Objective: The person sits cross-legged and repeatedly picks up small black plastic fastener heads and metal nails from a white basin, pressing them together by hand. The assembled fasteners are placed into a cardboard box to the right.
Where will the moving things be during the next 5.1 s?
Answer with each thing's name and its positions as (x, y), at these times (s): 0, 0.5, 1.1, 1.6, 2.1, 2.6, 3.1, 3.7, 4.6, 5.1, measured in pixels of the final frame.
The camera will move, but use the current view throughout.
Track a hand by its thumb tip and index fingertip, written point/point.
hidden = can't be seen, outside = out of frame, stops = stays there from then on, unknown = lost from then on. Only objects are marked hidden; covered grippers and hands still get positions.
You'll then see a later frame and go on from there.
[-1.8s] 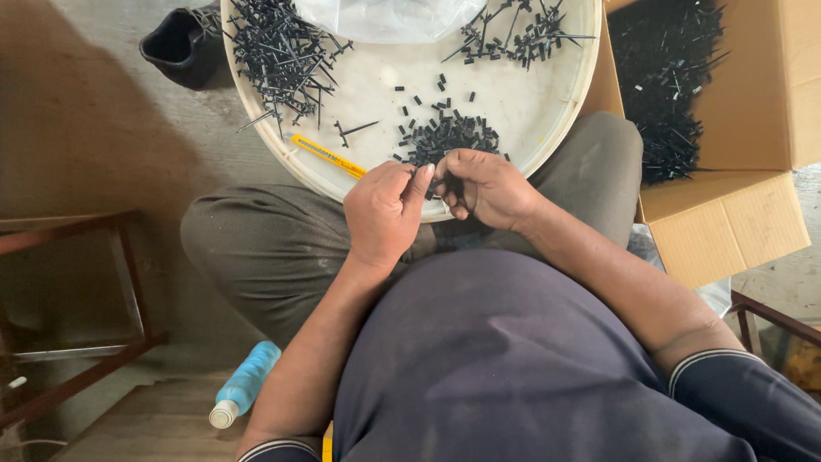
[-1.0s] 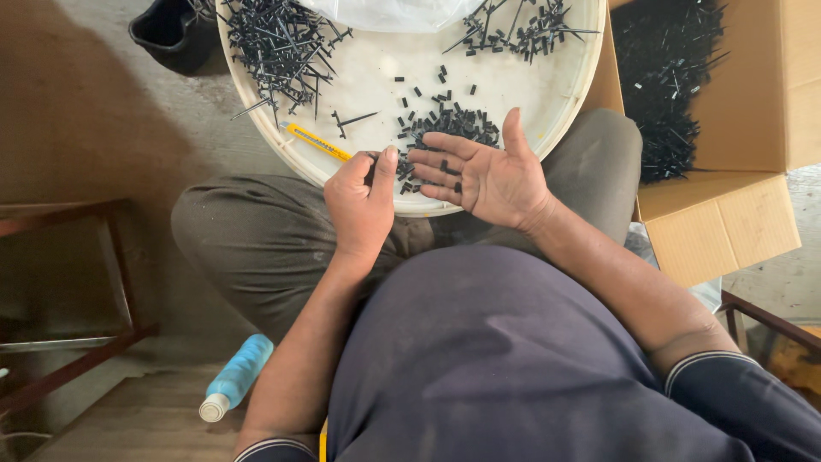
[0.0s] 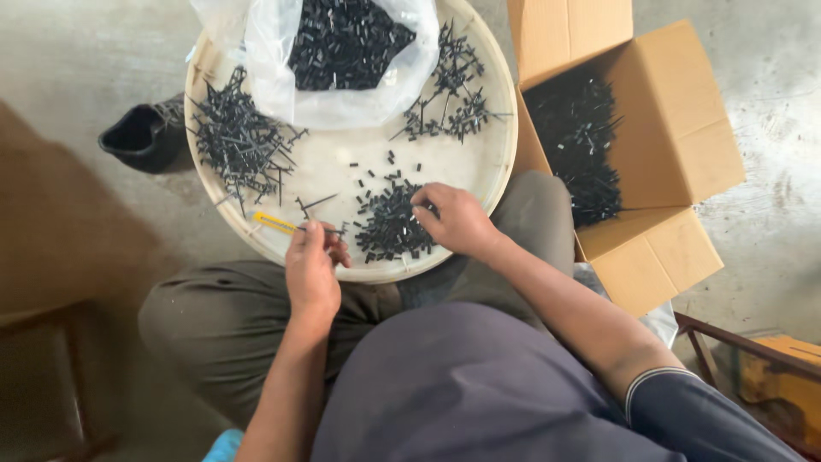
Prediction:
black plastic sprue bunch: (327, 231) (348, 244) (355, 243) hidden hidden hidden hidden (339, 228) hidden hidden
black plastic sprue with caps: hidden (433, 123) (385, 215) (374, 231) (376, 232) (373, 232) (377, 240) (344, 224) (379, 236) (373, 237)
left hand: (311, 221)/(326, 227) (358, 233)/(362, 232) (378, 241)/(363, 220) (365, 233)/(360, 230) (367, 235)/(364, 235) (360, 232)/(355, 233) (371, 238)/(364, 240) (352, 219)/(357, 241) (378, 237)/(363, 248) (365, 230)/(353, 245)
right hand: (417, 214)/(417, 205) (416, 137)/(428, 123) (397, 202)/(407, 206) (384, 227)/(391, 221) (383, 224)/(389, 223) (397, 215)/(391, 226) (383, 244)/(396, 239) (411, 216)/(410, 223) (385, 220)/(395, 233) (382, 233)/(387, 244)

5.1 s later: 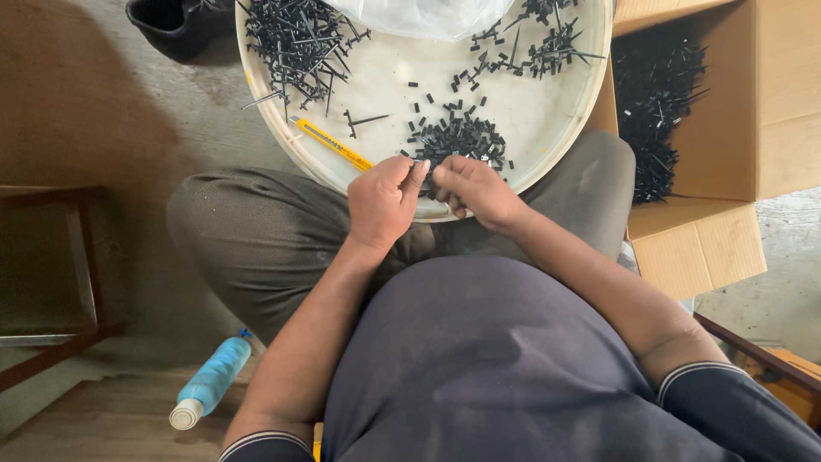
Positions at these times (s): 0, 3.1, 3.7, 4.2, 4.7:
right hand: (437, 171)/(439, 184) (431, 176)/(425, 167) (472, 121)/(465, 132) (492, 122)/(489, 114) (457, 151)/(464, 164)

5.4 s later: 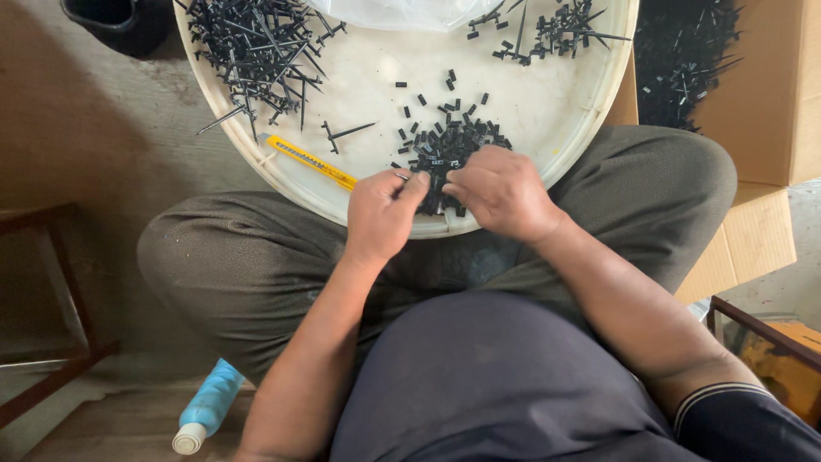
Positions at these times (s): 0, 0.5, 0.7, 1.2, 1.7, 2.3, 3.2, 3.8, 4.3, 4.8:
black plastic sprue bunch: (405, 184) (408, 199) (410, 199) (410, 198) (412, 186) (402, 183) (403, 173) (424, 197) (419, 208) (423, 204)
left hand: (424, 175)/(416, 196) (425, 176)/(412, 196) (429, 177)/(413, 199) (424, 174)/(409, 195) (421, 178)/(407, 200) (378, 161)/(401, 162) (427, 170)/(425, 163) (447, 184)/(442, 177) (446, 186)/(437, 183) (438, 169)/(433, 184)
right hand: (450, 190)/(458, 181) (464, 180)/(454, 164) (449, 187)/(450, 174) (471, 161)/(462, 166) (439, 194)/(445, 189) (468, 173)/(475, 169) (478, 181)/(479, 171) (472, 180)/(468, 160) (482, 154)/(471, 160) (470, 199)/(469, 197)

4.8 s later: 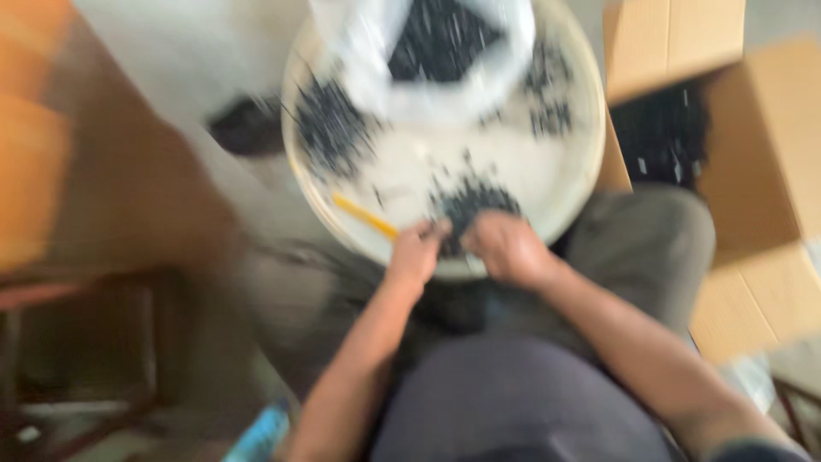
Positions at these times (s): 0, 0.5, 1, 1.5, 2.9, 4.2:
black plastic sprue bunch: (434, 249) (433, 257) (463, 270) hidden (398, 220) (342, 195)
left hand: (447, 224)/(444, 237) (462, 239)/(466, 247) (493, 247)/(488, 244) (481, 264)/(481, 265) (395, 207)/(394, 202) (311, 173)/(297, 163)
right hand: (472, 246)/(471, 244) (488, 242)/(483, 241) (519, 229)/(507, 234) (510, 214)/(514, 242) (484, 225)/(478, 212) (494, 195)/(500, 190)

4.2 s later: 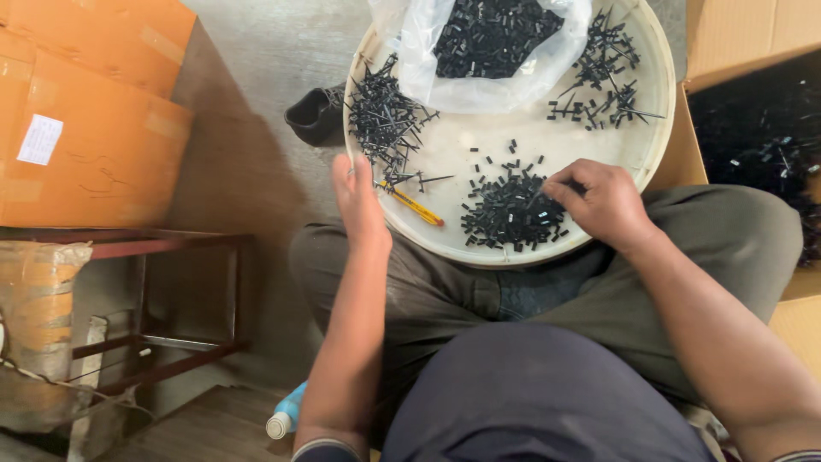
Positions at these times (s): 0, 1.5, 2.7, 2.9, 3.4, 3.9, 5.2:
black plastic sprue with caps: hidden (489, 212) (493, 212) (498, 215) (493, 212) (476, 213) (513, 198)
left hand: (365, 160)/(353, 151) (486, 209)/(483, 207) (491, 207)/(488, 216) (498, 215)/(490, 221) (491, 208)/(482, 214) (474, 202)/(471, 220) (518, 207)/(513, 199)
right hand: (549, 188)/(556, 184) (533, 201)/(523, 203) (507, 218)/(507, 209) (508, 207)/(511, 218) (528, 203)/(521, 206) (504, 231)/(517, 226) (525, 204)/(527, 196)

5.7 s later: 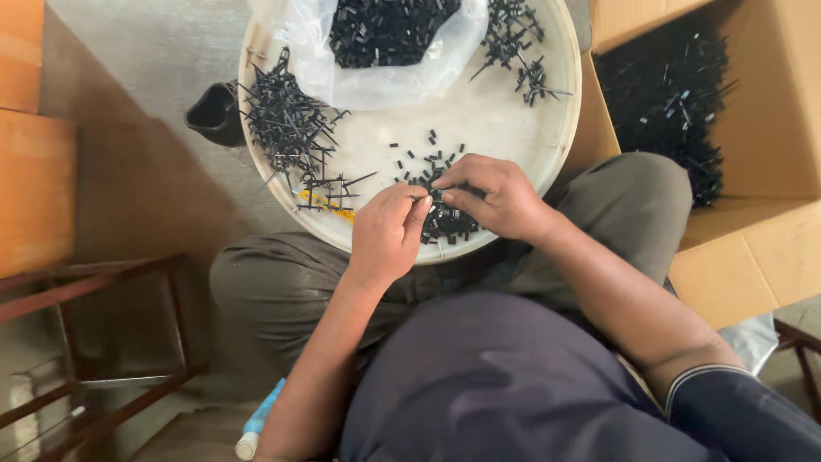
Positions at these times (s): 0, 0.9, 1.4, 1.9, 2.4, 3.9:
black plastic sprue with caps: (434, 194) (423, 194) (383, 193) (428, 184) (424, 190) (413, 193)
left hand: (428, 198)/(422, 198) (419, 188)/(409, 198) (401, 176)/(396, 194) (425, 187)/(413, 197) (418, 192)/(404, 209) (419, 194)/(409, 181)
right hand: (447, 198)/(444, 186) (433, 206)/(442, 202) (448, 184)/(436, 179) (438, 161)/(440, 178) (425, 194)/(430, 205) (448, 211)/(437, 204)

